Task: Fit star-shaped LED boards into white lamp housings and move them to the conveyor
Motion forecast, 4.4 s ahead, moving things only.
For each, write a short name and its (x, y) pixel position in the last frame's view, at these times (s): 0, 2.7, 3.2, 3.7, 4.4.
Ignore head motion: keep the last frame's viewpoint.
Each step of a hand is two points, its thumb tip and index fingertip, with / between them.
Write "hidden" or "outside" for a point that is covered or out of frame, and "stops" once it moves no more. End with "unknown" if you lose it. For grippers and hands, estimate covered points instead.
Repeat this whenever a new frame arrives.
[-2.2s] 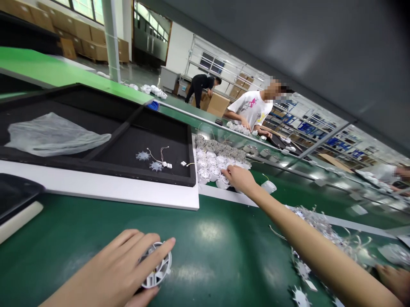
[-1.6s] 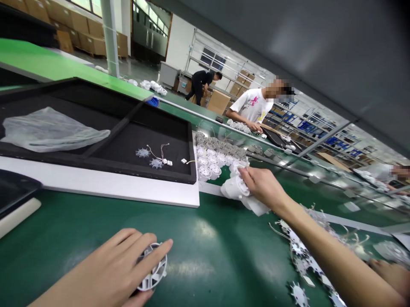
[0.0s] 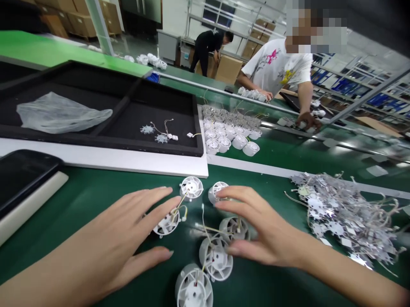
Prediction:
white round lamp housing: (167, 222) (130, 182) stops
bunch of white wired lamp housings: (215, 235) (163, 187) stops
small bunch of white lamp housings: (243, 142) (239, 139) (248, 132) (259, 169) (226, 209)
right hand: (224, 259)/(211, 212) (224, 129)/(226, 127) (240, 118)/(243, 116) (253, 142)/(251, 147) (235, 248)/(223, 232)

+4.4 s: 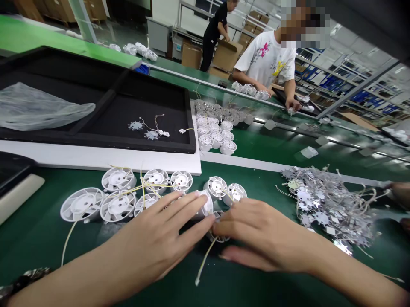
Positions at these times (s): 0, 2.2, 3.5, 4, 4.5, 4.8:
small bunch of white lamp housings: (220, 205) (209, 189) stops
large bunch of white lamp housings: (232, 115) (232, 115) (225, 117) (262, 106) (285, 206) (264, 228)
right hand: (227, 245)/(215, 229) (237, 103)/(239, 102) (221, 105)/(224, 103) (263, 76)/(266, 79) (275, 164)/(306, 189) (250, 188)/(264, 204)

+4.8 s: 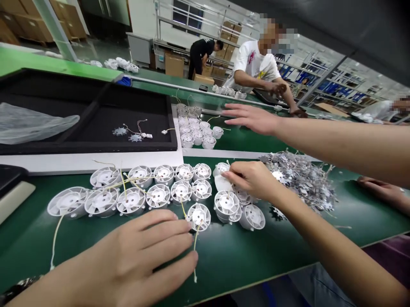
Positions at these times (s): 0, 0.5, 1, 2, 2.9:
large bunch of white lamp housings: (236, 201) (237, 208) (240, 205) (229, 191) (195, 189)
left hand: (177, 264)/(194, 264) (226, 211)/(227, 203) (220, 212)/(219, 221) (212, 233)/(215, 207) (90, 278)/(138, 271)
right hand: (221, 170)/(236, 183) (221, 167)/(222, 179) (252, 213)/(247, 189) (225, 203)/(220, 176) (229, 212)/(228, 203)

